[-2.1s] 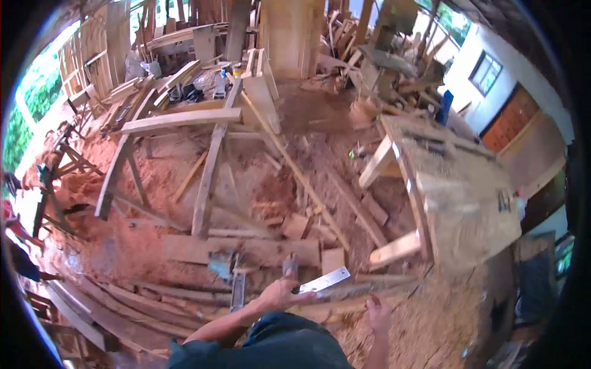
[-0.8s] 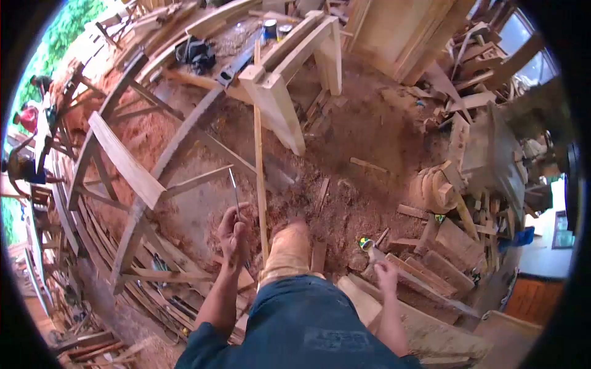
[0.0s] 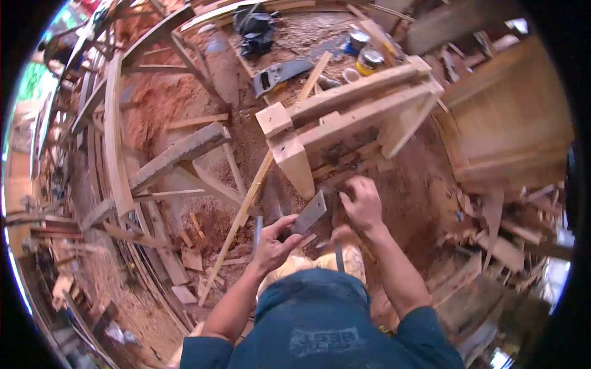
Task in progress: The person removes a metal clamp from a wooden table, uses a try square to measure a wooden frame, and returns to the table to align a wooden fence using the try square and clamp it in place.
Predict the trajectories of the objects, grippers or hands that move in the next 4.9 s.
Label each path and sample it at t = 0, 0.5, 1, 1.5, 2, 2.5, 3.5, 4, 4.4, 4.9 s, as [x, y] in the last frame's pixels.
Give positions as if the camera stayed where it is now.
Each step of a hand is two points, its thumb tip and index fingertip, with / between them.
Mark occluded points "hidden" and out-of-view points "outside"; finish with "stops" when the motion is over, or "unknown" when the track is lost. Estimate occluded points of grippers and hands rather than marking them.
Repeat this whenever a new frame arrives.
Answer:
steel try square with black handle: [294, 231] [260, 205] [262, 226] [266, 242] [266, 242] [267, 246] [268, 246] [267, 246] stops
pale wooden frame with two legs: [362, 118] [377, 153] [389, 195] [390, 204] [385, 202] [365, 188] [345, 179] [338, 175] [334, 170] [358, 179]
left hand: [300, 239]/[296, 219] [264, 211]/[263, 208] [290, 222]/[284, 214] [295, 239]/[290, 232] [297, 239]/[292, 233] [296, 241]/[290, 236] [297, 242]/[291, 238] [297, 241]/[291, 237] [297, 241]/[291, 236] [295, 239]/[289, 233]
right hand: [344, 195]/[350, 185] [344, 167]/[336, 155] [364, 217]/[352, 205] [369, 232]/[355, 219] [369, 234]/[356, 220] [344, 233]/[339, 217] [322, 240]/[324, 226] [320, 242]/[322, 229] [320, 242]/[322, 228] [367, 240]/[364, 219]

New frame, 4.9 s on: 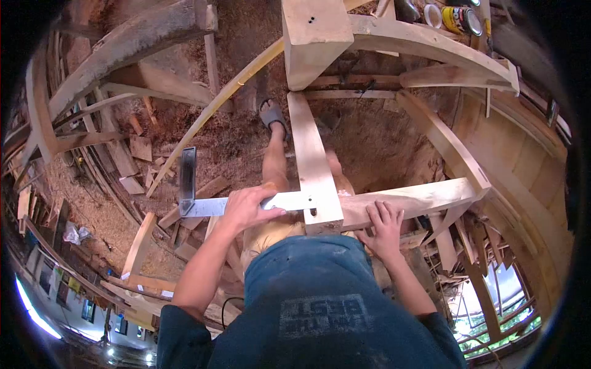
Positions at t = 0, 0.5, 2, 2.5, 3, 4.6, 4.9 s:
steel try square with black handle: [238, 205] [202, 246] [140, 299] [94, 264] [63, 236] [20, 199] [17, 209]
pale wooden frame with two legs: [406, 203] [427, 274] [152, 255] hidden hidden hidden hidden
left hand: [283, 214]/[274, 194] [251, 238]/[234, 209] [136, 299]/[138, 294] [99, 269]/[103, 268] [61, 239]/[67, 237] [19, 200]/[20, 197] [17, 210]/[17, 208]
right hand: [361, 232]/[370, 209] [388, 193]/[388, 175] [146, 230]/[149, 218] [106, 210]/[106, 200] [38, 213]/[39, 206] unknown

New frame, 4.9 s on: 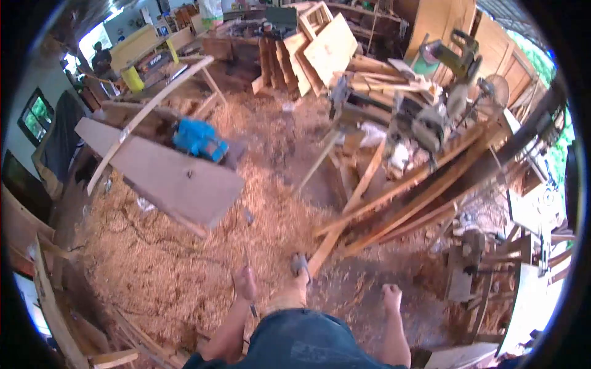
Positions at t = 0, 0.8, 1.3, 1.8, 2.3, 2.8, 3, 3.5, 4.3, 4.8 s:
steel try square with black handle: [248, 277] [263, 70] [299, 35] [319, 37] [349, 38] [408, 50] [431, 56] [469, 83] [528, 123] [536, 145]
left hand: [249, 265]/[254, 272] [248, 64]/[259, 72] [296, 28]/[300, 37] [320, 36]/[318, 40] [350, 39]/[348, 39] [409, 48]/[407, 52] [430, 53]/[428, 57] [471, 82]/[468, 86] [529, 120]/[529, 129] [538, 147]/[537, 149]
right hand: [384, 287]/[383, 289] [320, 76]/[322, 75] [337, 59]/[343, 60] [340, 54]/[344, 57] [360, 58]/[363, 64] [405, 72]/[404, 74] [420, 76]/[418, 78] [442, 121]/[439, 124] [490, 166]/[488, 167] [518, 194]/[516, 197]

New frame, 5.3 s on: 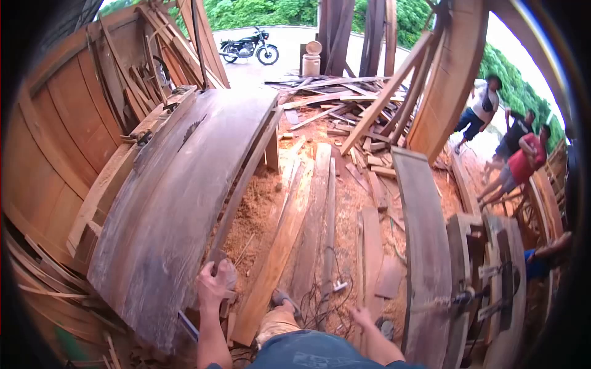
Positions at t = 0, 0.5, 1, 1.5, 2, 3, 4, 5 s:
steel try square with black handle: [212, 291] [212, 176] [238, 128] [244, 116] [257, 109] [262, 109] [240, 104] [214, 118]
left hand: [226, 261]/[218, 271] [231, 148]/[224, 162] [240, 113]/[234, 122] [238, 108]/[231, 114] [240, 104]/[237, 109] [240, 109]/[238, 114] [226, 111]/[224, 115] [200, 119]/[195, 122]
right hand: [350, 309]/[353, 313] [345, 248]/[347, 254] [341, 140]/[342, 145] [344, 128]/[347, 131] [300, 86]/[301, 87] [195, 84]/[193, 87] [159, 113]/[156, 116] [185, 135]/[184, 139]

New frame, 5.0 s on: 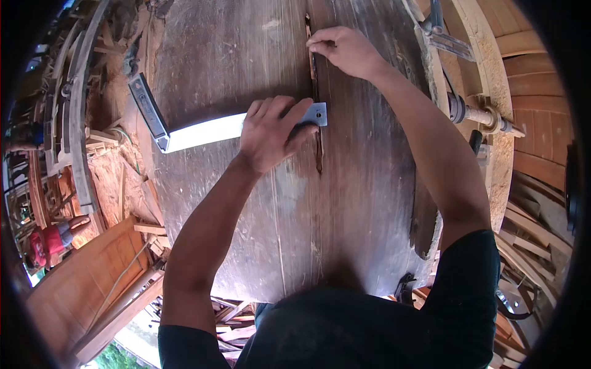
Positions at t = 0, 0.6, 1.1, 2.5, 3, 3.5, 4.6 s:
long wooden saw fence: [434, 97] [434, 97] [434, 97] [426, 90] [406, 83] [402, 97] [385, 91]
right hand: [311, 47]/[311, 42] [314, 45]/[312, 44] [313, 46]/[312, 42] [423, 55]/[435, 54] [414, 103]/[428, 85] [416, 239]/[422, 241] [369, 55]/[375, 36]

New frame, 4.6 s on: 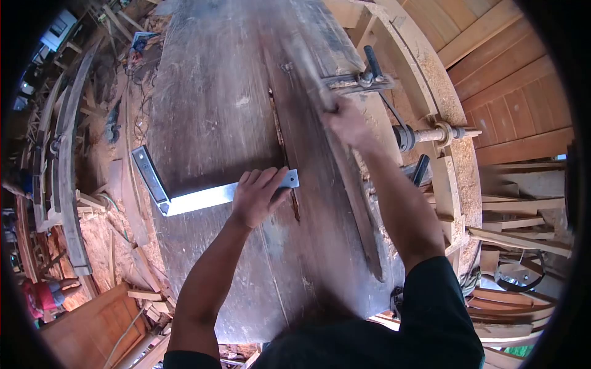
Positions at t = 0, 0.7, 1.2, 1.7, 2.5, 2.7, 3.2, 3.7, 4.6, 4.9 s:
long wooden saw fence: [340, 143] [338, 158] [328, 159] [326, 154] [312, 163] [308, 162] [301, 163] [299, 173] [305, 186] [304, 194]
right hand: [321, 119]/[324, 100] [395, 186]/[371, 165] [417, 166]/[429, 155] [355, 111]/[335, 108] [338, 124]/[324, 108] [363, 99]/[344, 90] [311, 80]/[310, 76] [348, 118]/[330, 99] [386, 144]/[351, 122] [363, 175]/[331, 152]

